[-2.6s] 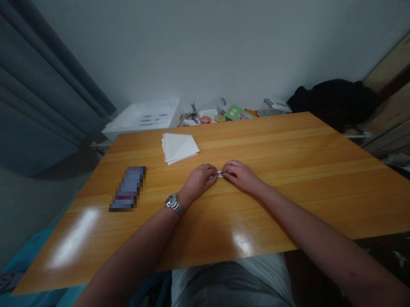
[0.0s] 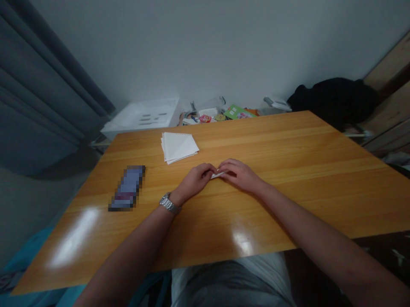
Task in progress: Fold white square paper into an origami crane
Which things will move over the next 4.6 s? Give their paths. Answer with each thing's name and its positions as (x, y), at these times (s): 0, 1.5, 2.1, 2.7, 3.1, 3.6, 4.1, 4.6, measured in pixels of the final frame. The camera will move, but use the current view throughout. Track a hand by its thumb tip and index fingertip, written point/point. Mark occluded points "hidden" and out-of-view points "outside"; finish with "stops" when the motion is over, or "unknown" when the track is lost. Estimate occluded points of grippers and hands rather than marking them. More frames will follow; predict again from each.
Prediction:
left hand: (211, 172)/(217, 174) (221, 185)/(222, 181) (223, 195)/(227, 186) (214, 177)/(220, 168) (217, 179)/(220, 177) (218, 178)/(222, 173) (217, 174)/(218, 175) (218, 171)/(216, 173)

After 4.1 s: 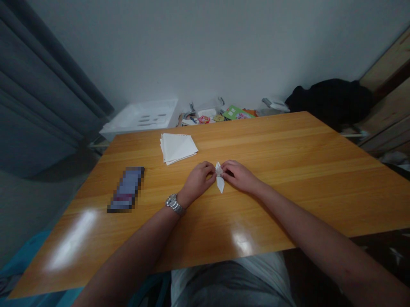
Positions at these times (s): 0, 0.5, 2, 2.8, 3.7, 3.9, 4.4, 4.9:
white folded origami paper: (220, 177) (220, 175) (219, 174) (211, 174) (216, 177) (217, 177) (218, 175) (218, 172)

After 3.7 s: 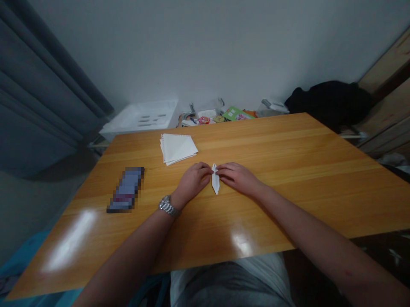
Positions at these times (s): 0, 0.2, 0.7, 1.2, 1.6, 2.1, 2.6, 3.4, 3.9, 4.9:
white folded origami paper: (215, 177) (217, 178) (218, 175) (218, 172) (218, 172) (217, 172) (217, 170) (218, 169) (219, 172) (222, 175)
left hand: (211, 176)/(214, 175) (213, 177)/(215, 175) (215, 178)/(216, 178) (217, 178)/(217, 178) (216, 174)/(216, 176) (215, 175)/(215, 176) (218, 181)/(216, 176) (220, 183)/(220, 178) (215, 177)/(215, 177) (219, 179)/(221, 178)
right hand: (221, 179)/(215, 176) (221, 180)/(216, 178) (221, 179)/(218, 178) (221, 176)/(220, 176) (221, 175)/(221, 173) (221, 176)/(217, 175) (222, 177)/(217, 172) (224, 172)/(218, 163) (225, 174)/(223, 172) (225, 171)/(223, 173)

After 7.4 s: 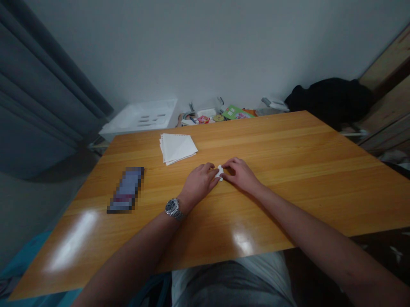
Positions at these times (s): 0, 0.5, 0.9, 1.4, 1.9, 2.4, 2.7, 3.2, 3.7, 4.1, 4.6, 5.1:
left hand: (220, 178)/(220, 172) (219, 177)/(218, 175) (221, 180)/(220, 177) (220, 179)/(219, 173) (219, 179)/(219, 174) (218, 179)/(219, 178) (218, 178)/(219, 178) (217, 182)/(218, 179) (224, 185)/(220, 178) (218, 181)/(216, 179) (217, 177)/(218, 176) (216, 177)/(215, 177)
right hand: (222, 174)/(221, 168) (222, 173)/(219, 167) (222, 170)/(224, 171) (224, 177)/(223, 175) (223, 178)/(222, 174) (223, 177)/(222, 177) (223, 177)/(221, 178) (225, 179)/(220, 179) (226, 180)/(220, 177) stops

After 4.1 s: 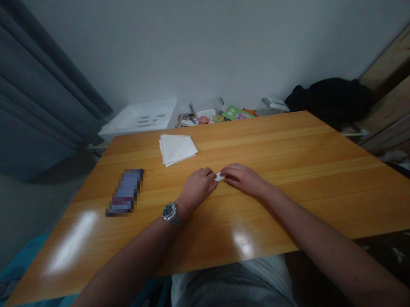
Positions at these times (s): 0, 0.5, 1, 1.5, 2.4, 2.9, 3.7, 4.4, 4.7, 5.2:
left hand: (218, 182)/(216, 180) (217, 178)/(218, 177) (216, 178)/(216, 178) (216, 177)/(218, 176) (215, 177)/(215, 178) (215, 179)/(213, 180) (212, 188)/(218, 182) (214, 176)/(214, 172) (216, 174)/(213, 173) (216, 170)/(215, 170)
right hand: (226, 179)/(220, 177) (225, 173)/(222, 173) (221, 178)/(220, 175) (219, 180)/(223, 168) (219, 180)/(222, 176) (221, 179)/(222, 178) (225, 183)/(219, 184) (220, 183)/(220, 174) stops

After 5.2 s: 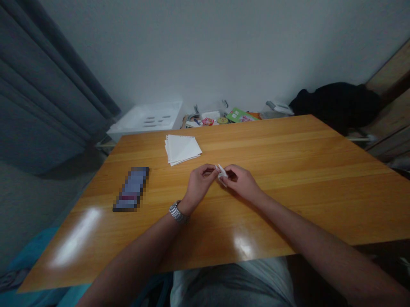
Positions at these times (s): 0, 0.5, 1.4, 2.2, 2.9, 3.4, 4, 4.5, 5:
white folded origami paper: (222, 174) (223, 173) (223, 174) (224, 177) (226, 177) (227, 175) (230, 172) (230, 171) (231, 175)

